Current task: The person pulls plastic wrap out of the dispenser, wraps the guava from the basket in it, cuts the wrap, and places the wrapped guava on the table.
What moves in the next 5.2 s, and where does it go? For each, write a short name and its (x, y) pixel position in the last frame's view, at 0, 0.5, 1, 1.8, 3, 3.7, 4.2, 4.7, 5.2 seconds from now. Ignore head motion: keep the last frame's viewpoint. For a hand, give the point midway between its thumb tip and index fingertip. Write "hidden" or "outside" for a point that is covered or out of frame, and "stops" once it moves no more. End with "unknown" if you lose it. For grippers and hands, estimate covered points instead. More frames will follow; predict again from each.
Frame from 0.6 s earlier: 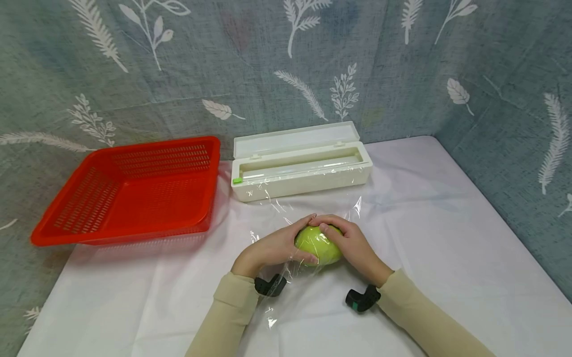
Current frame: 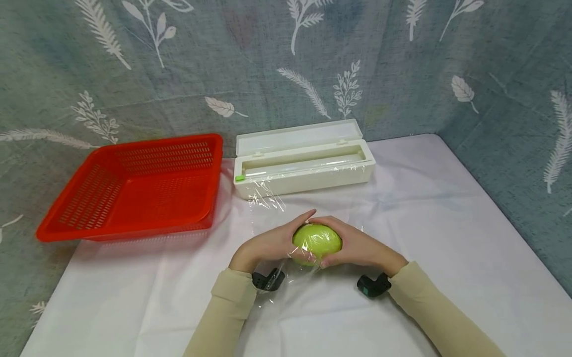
green guava: (316, 244) (316, 244) (316, 243) (318, 241) (319, 239) (314, 228) stops
clear plastic wrap sheet: (306, 238) (309, 238) (309, 238) (314, 231) (316, 229) (313, 223) stops
left hand: (305, 232) (287, 229) (281, 251) (286, 231) (279, 234) (266, 232) (264, 233) (264, 233) (272, 220)
right hand: (304, 241) (304, 239) (305, 238) (316, 221) (324, 212) (328, 215) (333, 214) (340, 210) (337, 201)

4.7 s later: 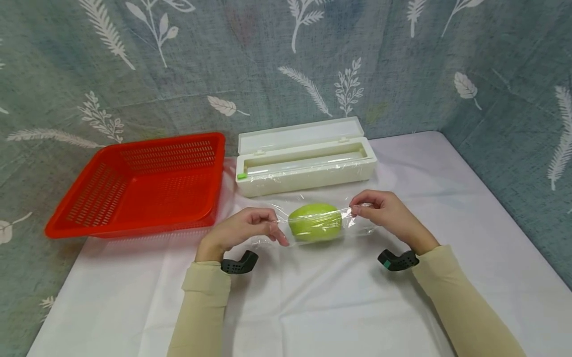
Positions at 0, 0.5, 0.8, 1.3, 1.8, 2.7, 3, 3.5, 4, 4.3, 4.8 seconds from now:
left hand: (265, 230) (272, 217) (277, 213) (273, 212) (273, 218) (272, 219) (268, 220) (259, 218) (299, 209) (300, 216) (297, 216)
right hand: (340, 207) (337, 198) (334, 195) (334, 194) (333, 200) (337, 205) (340, 203) (345, 201) (356, 187) (331, 194) (303, 217)

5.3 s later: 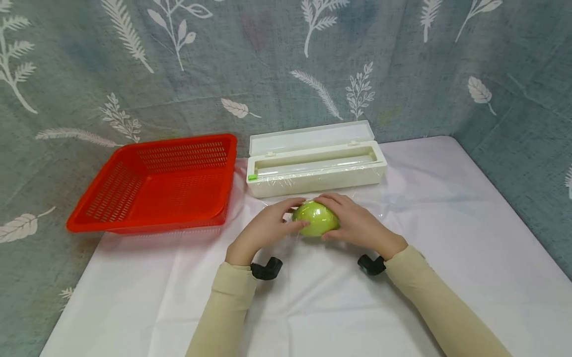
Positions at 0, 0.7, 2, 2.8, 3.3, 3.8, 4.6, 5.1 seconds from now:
green guava: (316, 219) (317, 214) stops
left hand: (294, 212) (273, 219) (314, 209) (307, 209) (303, 206) (269, 178) (247, 172) (246, 175)
right hand: (308, 219) (310, 212) stops

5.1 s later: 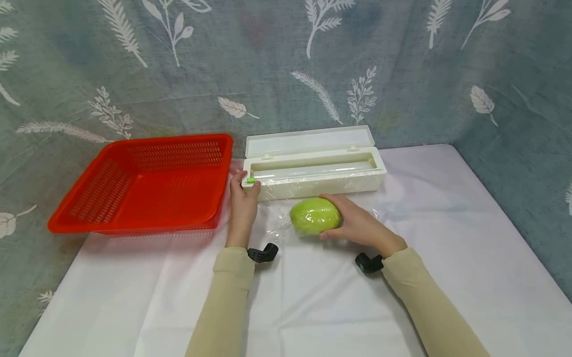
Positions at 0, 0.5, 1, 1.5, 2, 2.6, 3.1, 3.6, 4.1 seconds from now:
small green slide cutter: (251, 180) (254, 180) (257, 180) (264, 180) (272, 179) (273, 178) (272, 177) (273, 178) (285, 177)
left hand: (242, 177) (243, 180) (246, 179) (250, 179) (252, 180) (259, 172) (258, 176) (262, 180) (268, 181)

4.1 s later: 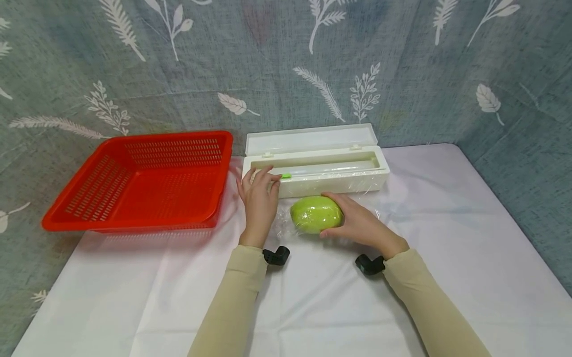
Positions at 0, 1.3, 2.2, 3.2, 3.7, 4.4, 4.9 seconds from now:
small green slide cutter: (286, 176) (296, 176) (301, 176) (312, 175) stops
left hand: (269, 180) (286, 185) (291, 180) (301, 183) (303, 183) (308, 212) (303, 215)

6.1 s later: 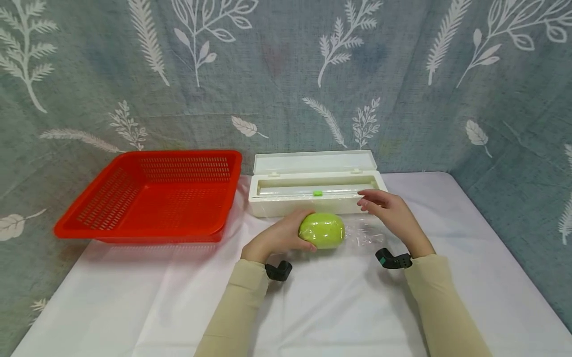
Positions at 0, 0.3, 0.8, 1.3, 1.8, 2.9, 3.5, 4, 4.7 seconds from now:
small green slide cutter: (317, 193) (317, 193) hidden hidden hidden hidden hidden (350, 192) (353, 190)
right hand: (349, 198) (327, 186) (300, 197) (301, 199) (314, 197) (327, 194) (332, 192) (334, 192) (340, 190)

